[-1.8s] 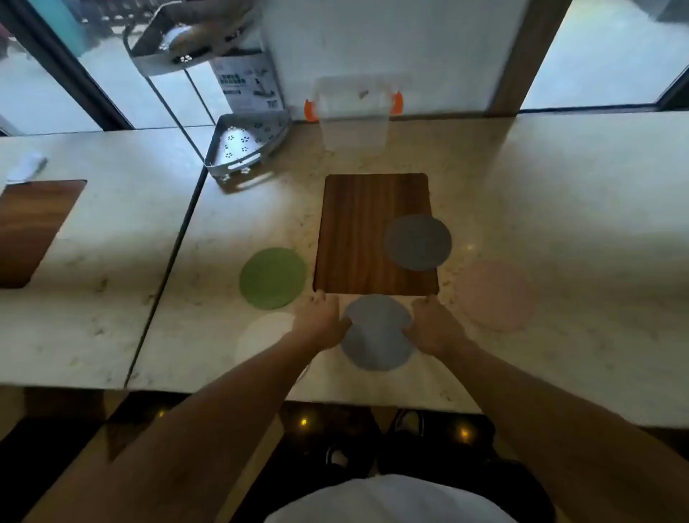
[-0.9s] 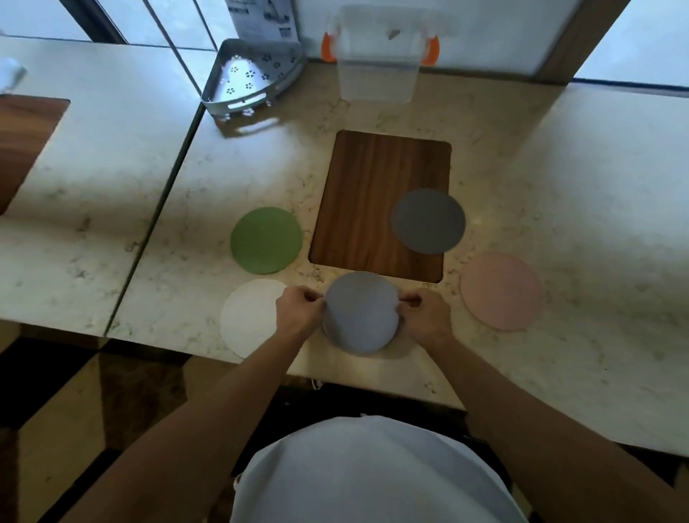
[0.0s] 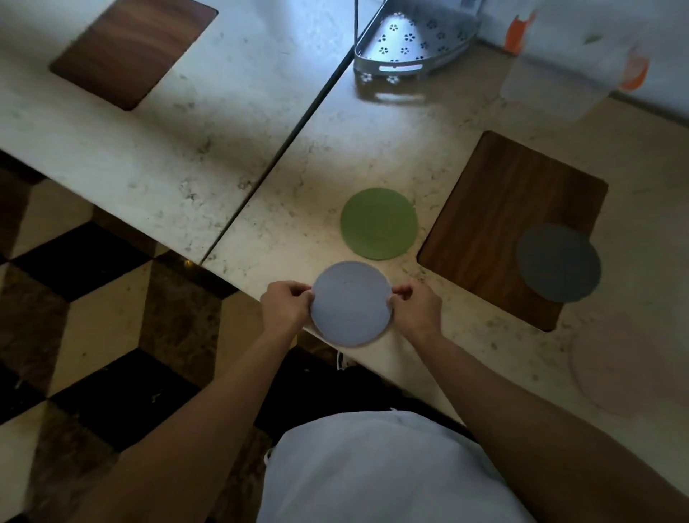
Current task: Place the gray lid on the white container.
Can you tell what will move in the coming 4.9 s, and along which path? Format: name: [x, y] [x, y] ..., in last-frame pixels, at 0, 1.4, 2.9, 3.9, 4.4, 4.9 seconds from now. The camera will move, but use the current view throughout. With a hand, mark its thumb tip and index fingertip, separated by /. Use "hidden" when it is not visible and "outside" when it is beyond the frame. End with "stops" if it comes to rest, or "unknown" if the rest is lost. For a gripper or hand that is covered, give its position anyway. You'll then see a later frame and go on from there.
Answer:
light gray round silicone mat: [351, 303] [367, 250] [381, 221] [405, 225] [537, 251] [567, 260]
left hand: [312, 292]/[313, 291] [331, 240]/[327, 239] [346, 207]/[351, 208] [380, 211]/[385, 205] [498, 230]/[506, 224] [529, 239]/[534, 233]
right hand: [393, 298]/[394, 294] [405, 248]/[407, 249] [421, 221]/[417, 223] [444, 223]/[445, 226] [584, 258]/[582, 261] [614, 263]/[609, 265]

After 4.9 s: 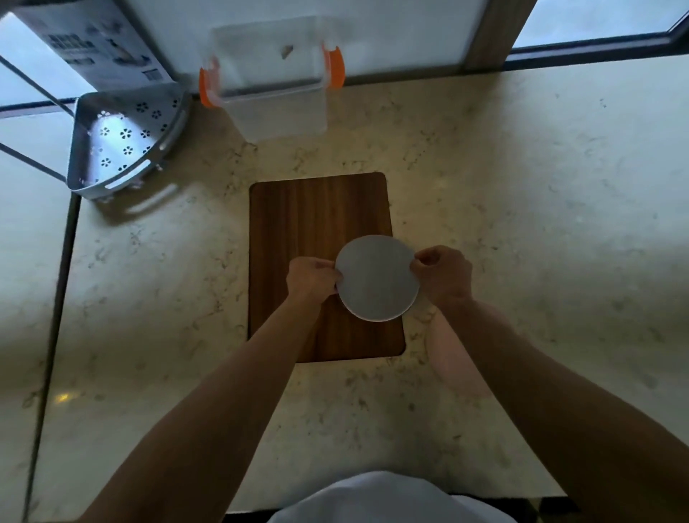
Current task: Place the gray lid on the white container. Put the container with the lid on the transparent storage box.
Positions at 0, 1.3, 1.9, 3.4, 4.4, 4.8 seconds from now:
light gray round silicone mat: [377, 278] [403, 289] [492, 357] [487, 354] [300, 205] [246, 46]
left hand: [337, 277]/[337, 269] [355, 280]/[356, 273] [434, 329]/[436, 325] [431, 327]/[427, 324] [269, 190]/[269, 188] [223, 76]/[223, 66]
right hand: [414, 259]/[415, 259] [438, 278]/[436, 283] [518, 342]/[519, 342] [514, 340]/[513, 338] [350, 176]/[352, 178] [312, 46]/[309, 43]

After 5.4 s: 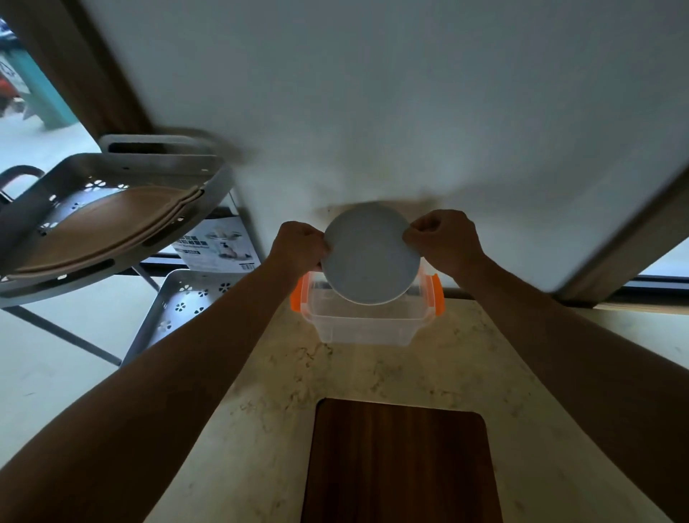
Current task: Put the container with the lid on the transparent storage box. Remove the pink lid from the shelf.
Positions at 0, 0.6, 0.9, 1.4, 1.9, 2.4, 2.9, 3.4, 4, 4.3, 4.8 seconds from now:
light gray round silicone mat: [370, 253] [366, 269] [366, 272] stops
pink lettered lids with hanging loops: [102, 230] [102, 230] [102, 230] [102, 230] [102, 230] [102, 230] [102, 230] [108, 215] [101, 195] [92, 190] [289, 352]
left hand: [319, 257]/[329, 248] [324, 266]/[330, 262] [325, 268]/[326, 260] [330, 266]/[328, 256] [318, 288]/[310, 269] [156, 335]/[152, 293] [31, 326]/[1, 268] [44, 275]/[64, 250] outside/[19, 219] [4, 272]/outside [194, 355]/[180, 302]
right hand: [407, 236]/[408, 236] [403, 269]/[407, 263] [402, 265]/[405, 262] [401, 264]/[409, 264] [366, 291]/[368, 275] [243, 307]/[259, 296] [125, 287]/[158, 316] [123, 214]/[152, 246] [74, 175]/[72, 187] [1, 139]/[38, 162] [306, 306]/[302, 349]

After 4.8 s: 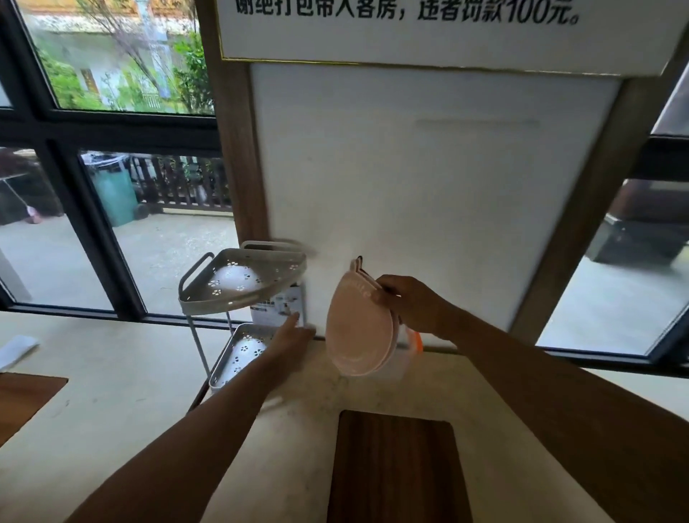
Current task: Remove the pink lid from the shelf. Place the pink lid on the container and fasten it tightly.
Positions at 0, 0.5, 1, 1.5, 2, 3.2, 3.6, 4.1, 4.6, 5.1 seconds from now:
pink lettered lids with hanging loops: [361, 322] [412, 348] [407, 369] [387, 312] [377, 331] stops
left hand: [316, 330]/[303, 313] [379, 348]/[386, 337] [380, 356]/[377, 347] [362, 302]/[359, 298] [353, 321]/[351, 317] [377, 308]/[378, 306] [381, 302]/[380, 302] stops
right hand: [375, 294]/[375, 304] [434, 305]/[423, 305] [425, 322]/[421, 323] [407, 289]/[408, 290] [395, 316]/[398, 313] [387, 301]/[388, 301] [390, 301]/[388, 302] [385, 299]/[386, 302] [385, 299]/[387, 300] [390, 311]/[394, 307]

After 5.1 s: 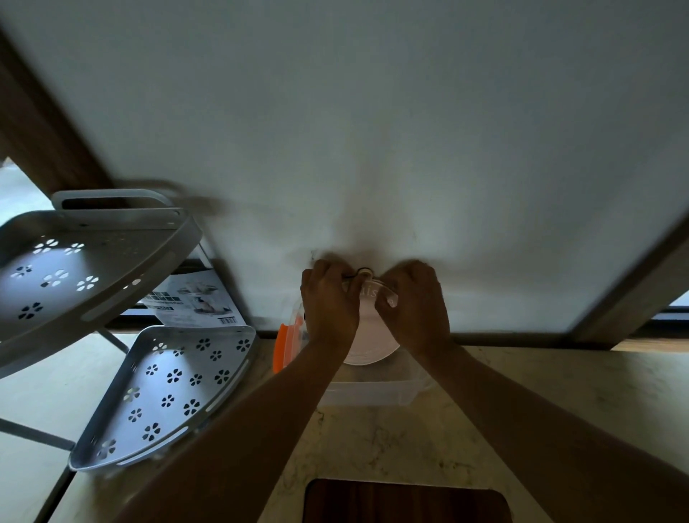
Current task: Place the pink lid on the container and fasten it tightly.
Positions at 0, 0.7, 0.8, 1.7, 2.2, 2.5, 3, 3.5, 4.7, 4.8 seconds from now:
pink lettered lids with hanging loops: [368, 322] [360, 327] stops
left hand: [361, 274]/[353, 277] [310, 310]/[315, 299] [305, 310]/[312, 304] [313, 310]/[307, 304] [330, 317]/[318, 302] [325, 308]/[318, 311] [327, 311]/[324, 298] [316, 312]/[318, 295] [327, 316]/[324, 305] [329, 316]/[325, 305]
right hand: [380, 295]/[386, 286] [392, 302]/[397, 295] [392, 303]/[396, 297] [383, 302]/[390, 294] [387, 312]/[389, 293] [388, 308]/[387, 293] [386, 312]/[389, 292] [381, 312]/[386, 294] [383, 306]/[381, 293] [380, 306]/[380, 293]

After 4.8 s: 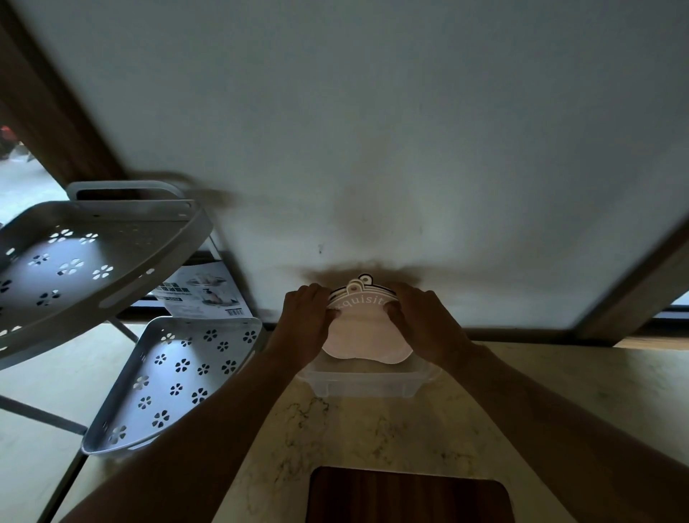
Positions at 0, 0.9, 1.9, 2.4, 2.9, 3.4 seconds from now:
right hand: [385, 300]/[385, 288] [355, 287]/[374, 285] [389, 322]/[386, 284] [398, 309]/[393, 294] stops

